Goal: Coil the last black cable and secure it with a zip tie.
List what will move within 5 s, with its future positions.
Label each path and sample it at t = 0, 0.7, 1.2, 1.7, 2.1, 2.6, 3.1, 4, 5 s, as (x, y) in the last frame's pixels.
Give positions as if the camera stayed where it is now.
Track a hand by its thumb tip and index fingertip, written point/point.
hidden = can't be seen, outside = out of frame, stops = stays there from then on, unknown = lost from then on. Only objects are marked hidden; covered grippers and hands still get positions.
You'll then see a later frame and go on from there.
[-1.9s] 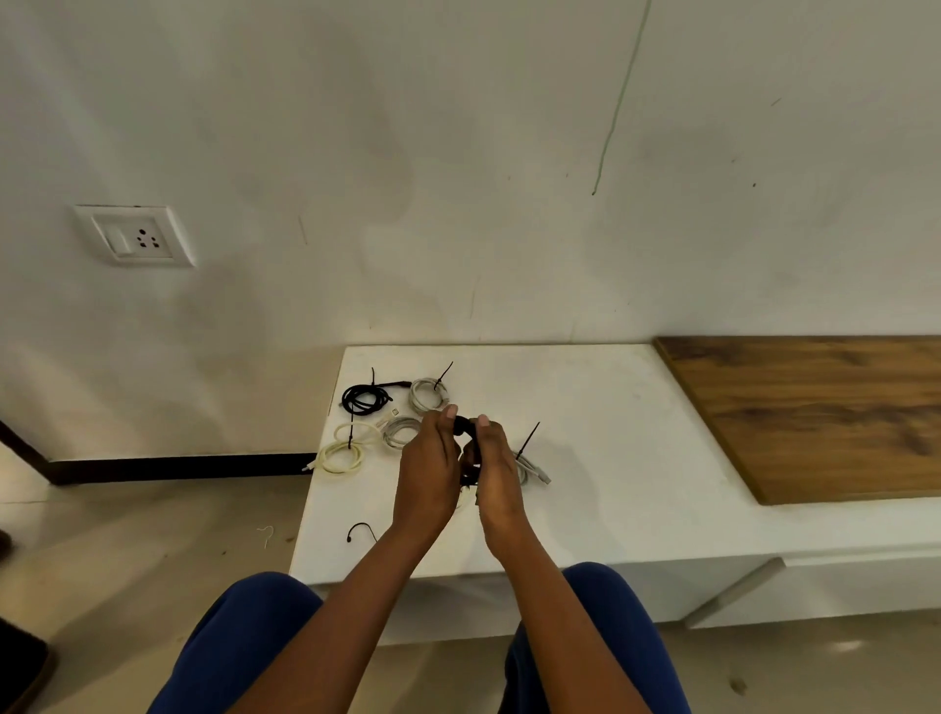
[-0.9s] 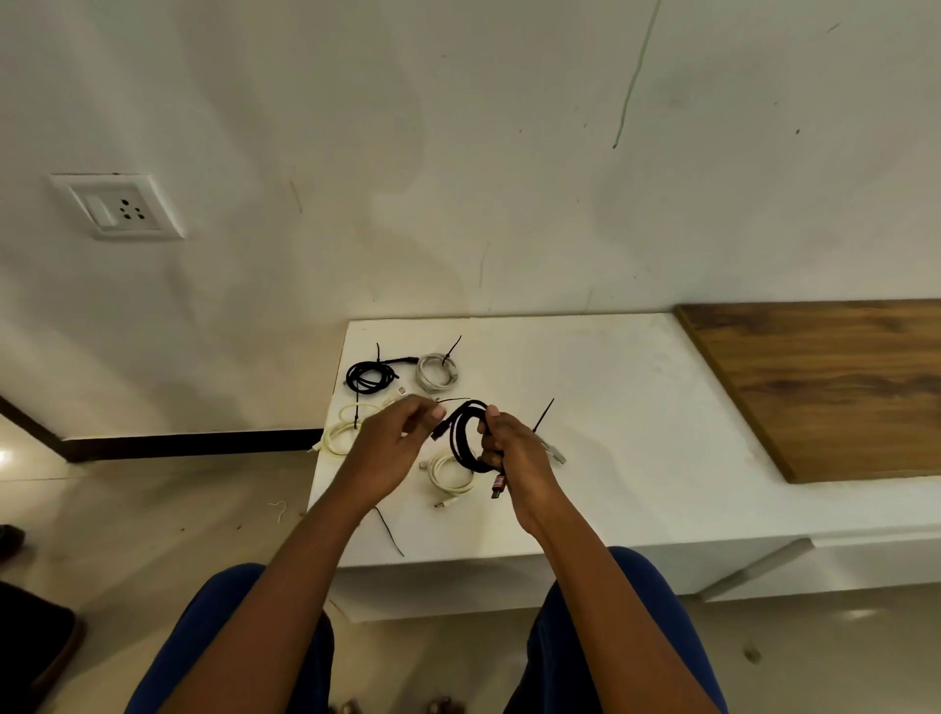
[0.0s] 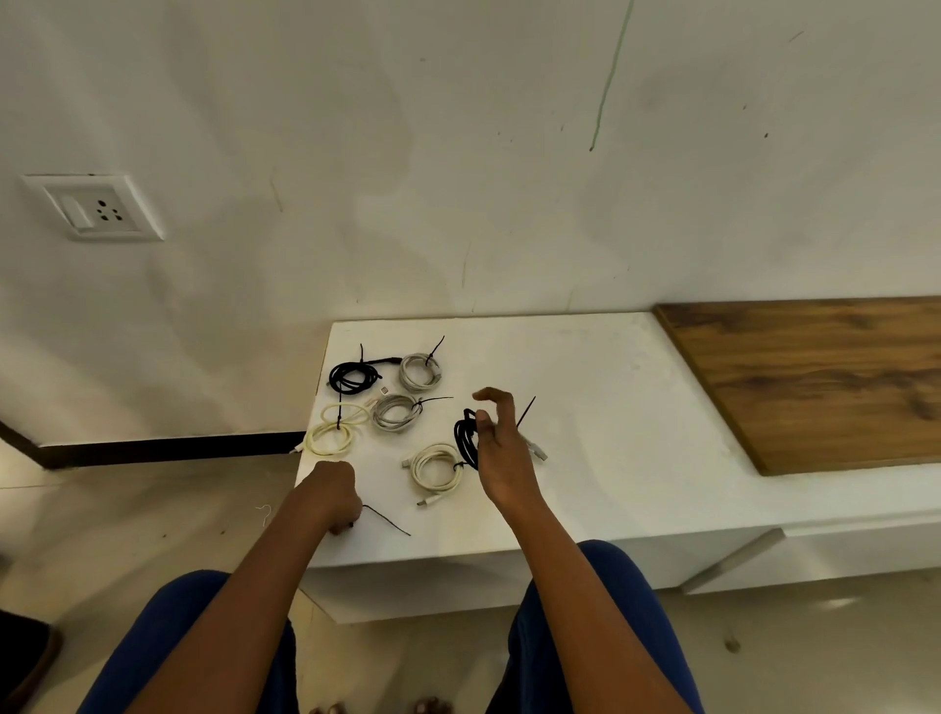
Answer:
black cable with pink plug: (469, 437) (477, 421) (500, 415) (498, 405) (479, 415) (464, 417) (468, 418) (471, 429) (473, 443)
black zip tie: (379, 515) (457, 461) (467, 408) (469, 408) (460, 413) (449, 403) (448, 402) (465, 391) (459, 395)
left hand: (348, 507)/(344, 508) (446, 435)/(446, 416) (472, 423)/(466, 406) (467, 417)/(471, 409) (467, 412)/(468, 419) (456, 410)/(458, 428) (463, 404)/(468, 423) (458, 389)/(459, 377) (459, 402)/(463, 396)
right hand: (484, 411)/(473, 401) (457, 440)/(452, 432) (469, 411)/(469, 408) (475, 394)/(472, 397) (492, 400)/(490, 391) (480, 408)/(477, 396) (481, 405)/(468, 404) (486, 396)/(474, 403) (472, 399)/(463, 413)

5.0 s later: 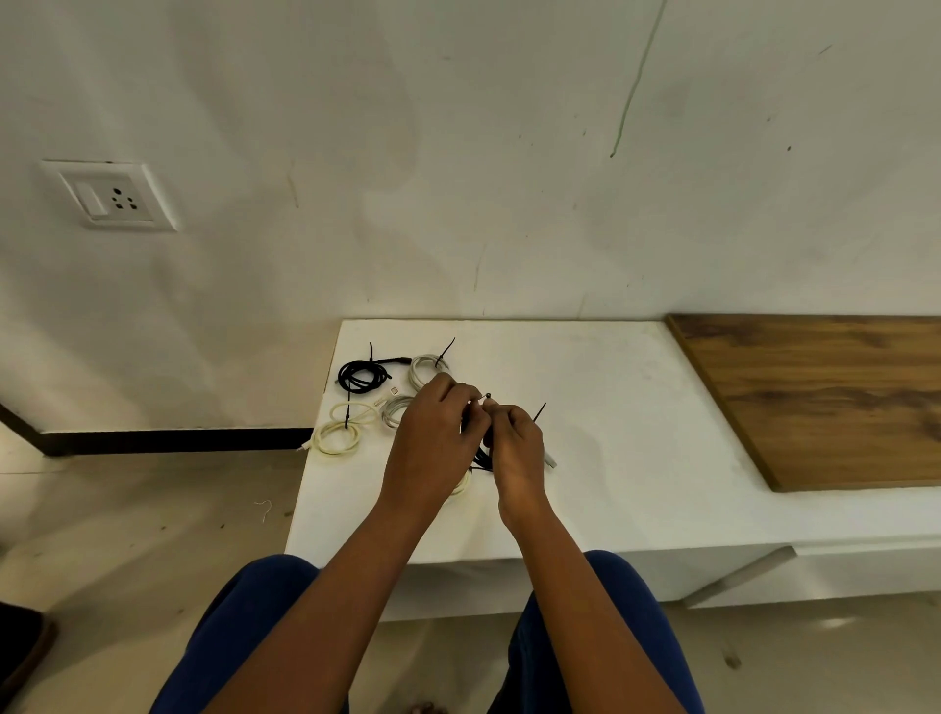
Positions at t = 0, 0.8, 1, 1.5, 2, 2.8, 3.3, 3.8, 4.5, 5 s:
black cable with pink plug: (485, 448) (481, 447) (481, 447) (482, 446) (480, 443) (478, 439) (469, 431) (469, 432) (478, 430) (514, 431)
black zip tie: (484, 400) (481, 400) (480, 400) (482, 399) (480, 398) (480, 393) (469, 391) (455, 399) (467, 401) (526, 376)
left hand: (473, 405)/(477, 399) (470, 400)/(472, 395) (470, 399)/(472, 392) (472, 401)/(474, 398) (469, 401)/(471, 397) (470, 394)/(474, 385) (468, 393)/(469, 390) (453, 379)/(453, 377) (461, 389)/(464, 385) (476, 402)/(478, 410)
right hand: (486, 402)/(476, 417) (487, 404)/(477, 413) (485, 405)/(475, 414) (488, 400)/(476, 414) (485, 401)/(476, 412) (481, 398)/(467, 403) (476, 401)/(462, 404) (462, 402)/(454, 401) (468, 397)/(459, 410) (527, 406)/(509, 398)

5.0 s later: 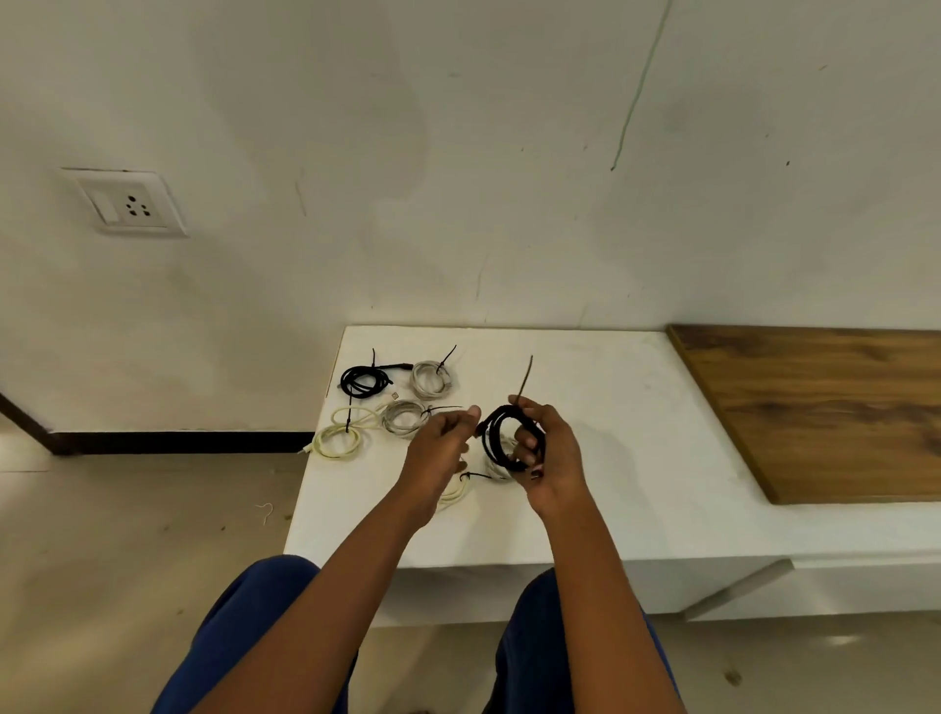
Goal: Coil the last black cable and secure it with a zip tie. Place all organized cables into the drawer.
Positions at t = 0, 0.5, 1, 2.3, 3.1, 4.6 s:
black cable with pink plug: (512, 437) (597, 451) (606, 472) stops
black zip tie: (523, 383) (612, 415) (617, 446) stops
white drawer: (497, 595) (497, 595) (497, 595) (497, 595) (586, 629) (567, 683)
left hand: (474, 408)/(476, 416) (575, 457)/(572, 441) (599, 496)/(602, 466) (350, 577)/(300, 540) (310, 626)/(289, 587) outside
right hand: (525, 413)/(507, 405) (614, 455)/(601, 442) (637, 480)/(624, 478) (469, 579)/(467, 543) (491, 617)/(496, 598) outside

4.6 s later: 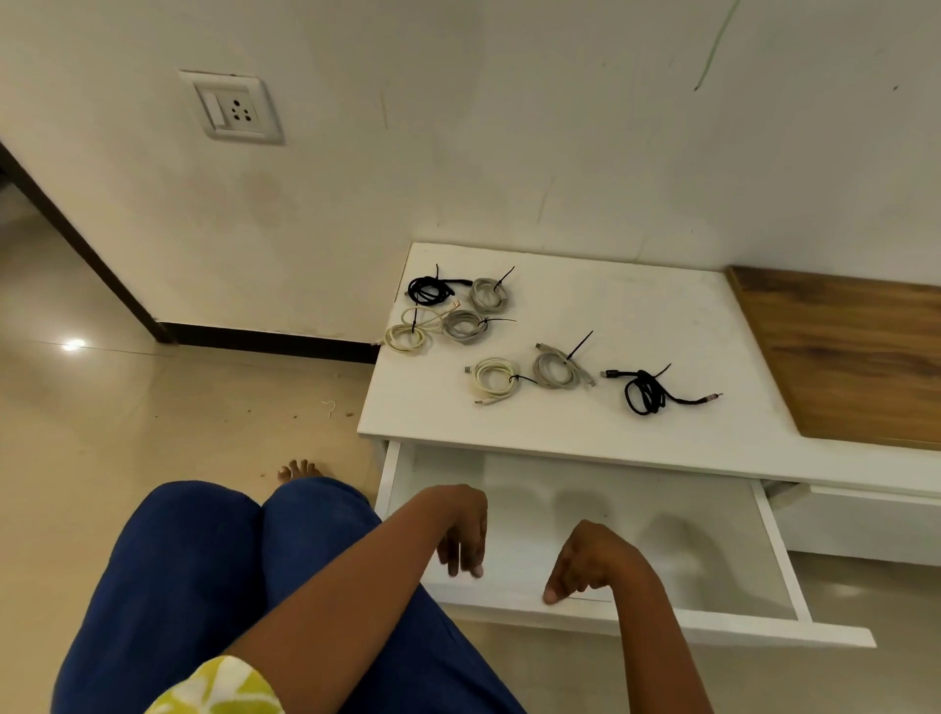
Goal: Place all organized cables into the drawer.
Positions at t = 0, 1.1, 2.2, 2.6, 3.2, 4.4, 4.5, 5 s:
neatly coiled cream cable: (494, 378) (496, 386) (452, 537) stops
coiled grey cable: (556, 368) (556, 368) (556, 368) (556, 368) (556, 368) (555, 402) (553, 421) (505, 501)
left hand: (478, 574)/(470, 561) (488, 375)/(471, 369) (434, 520)/(426, 526) (448, 525)/(439, 527) (532, 455)/(530, 470) (540, 406)/(535, 393) (536, 430)/(533, 417) (485, 507)/(486, 511)
right hand: (545, 599)/(553, 585) (514, 390)/(522, 390) (466, 541)/(464, 538) (470, 541)/(468, 537) (537, 439)/(531, 457) (571, 405)/(583, 406) (570, 433)/(581, 428) (521, 519)/(525, 506)

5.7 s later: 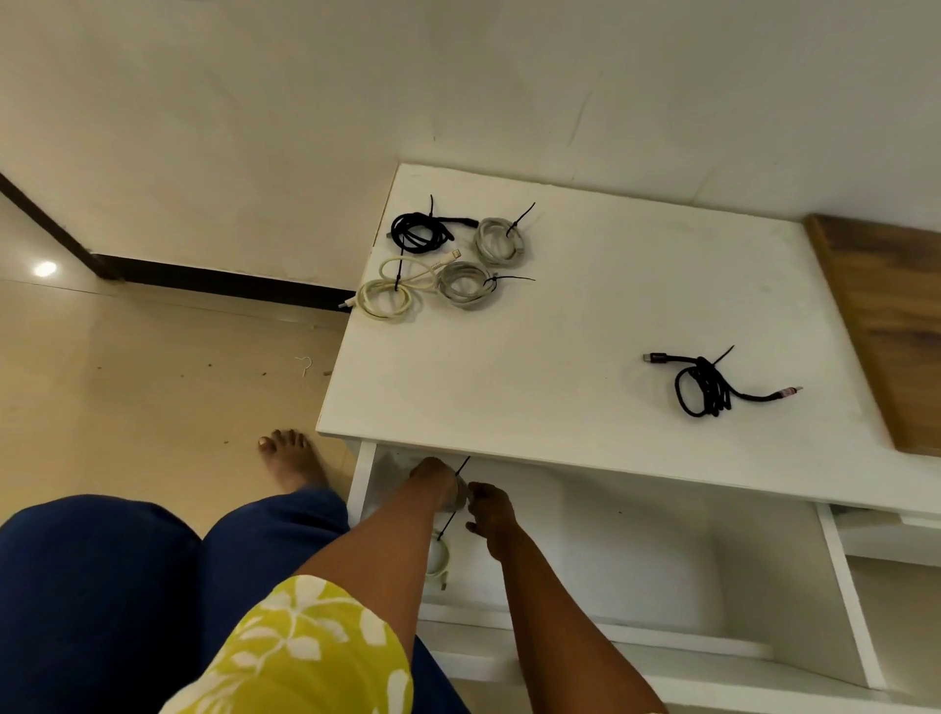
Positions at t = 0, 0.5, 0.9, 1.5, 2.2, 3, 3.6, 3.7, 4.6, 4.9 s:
black cable with pink plug: (704, 387) (704, 387) (704, 387) (695, 384) (595, 535) (532, 560) (499, 573) stops
black zip tie: (722, 356) (722, 356) (722, 356) (715, 358) (600, 481) hidden hidden hidden hidden hidden
left hand: (453, 481)/(441, 480) (499, 491)/(494, 500) (621, 483)/(618, 492) (703, 388)/(657, 369) (580, 561)/(568, 551) unknown
right hand: (472, 507)/(465, 490) (514, 487)/(502, 480) (637, 480)/(625, 492) (702, 390)/(714, 385) (623, 544)/(624, 517) unknown

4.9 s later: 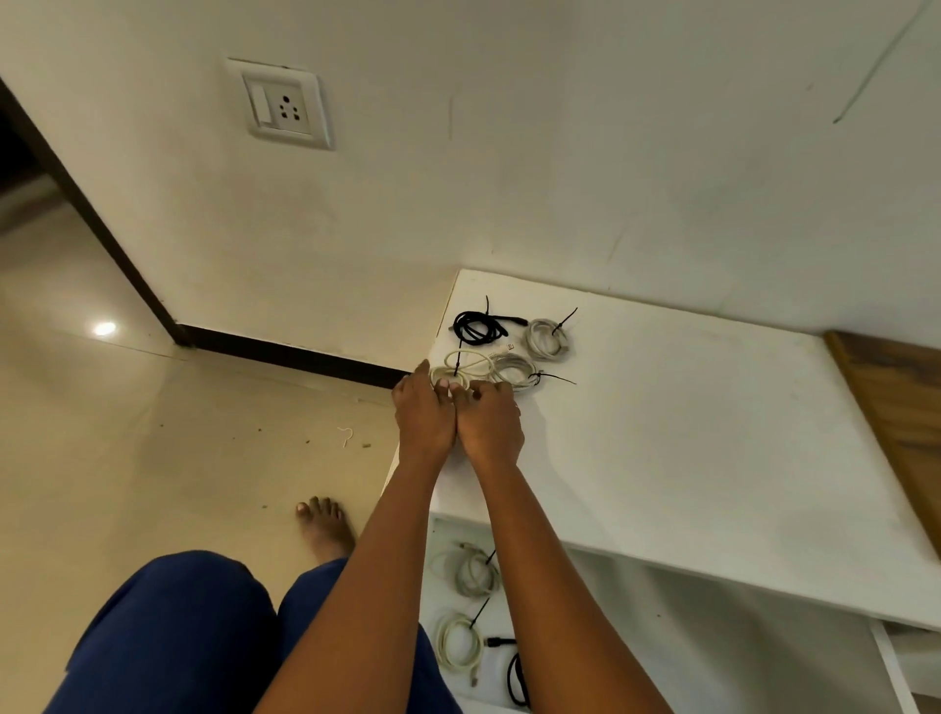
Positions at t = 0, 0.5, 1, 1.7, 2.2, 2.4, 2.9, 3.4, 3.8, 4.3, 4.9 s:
loosely coiled cream cable: (453, 378) (491, 414) (663, 658) (586, 590) (579, 598) (558, 582) stops
coiled grey cable: (513, 371) (513, 371) (513, 371) (513, 371) (513, 371) (513, 371) (513, 371) (513, 371) (530, 391) (688, 603) (626, 653)
left hand: (439, 382)/(426, 364) (457, 363)/(479, 386) (673, 636)/(651, 639) (562, 576)/(578, 583) (568, 585)/(561, 585) (589, 589)/(577, 586) (652, 552)/(647, 543) (500, 380)/(470, 360) (508, 381)/(497, 373) (675, 616)/(662, 600) (607, 647)/(612, 652)
right hand: (461, 385)/(472, 387) (509, 425)/(518, 418) (684, 657)/(672, 625) (607, 606)/(599, 584) (612, 601)/(599, 586) (621, 596)/(610, 591) (664, 533)/(655, 540) (544, 375)/(564, 387) (550, 393)/(559, 387) (692, 614)/(695, 601) (647, 671)/(638, 668)

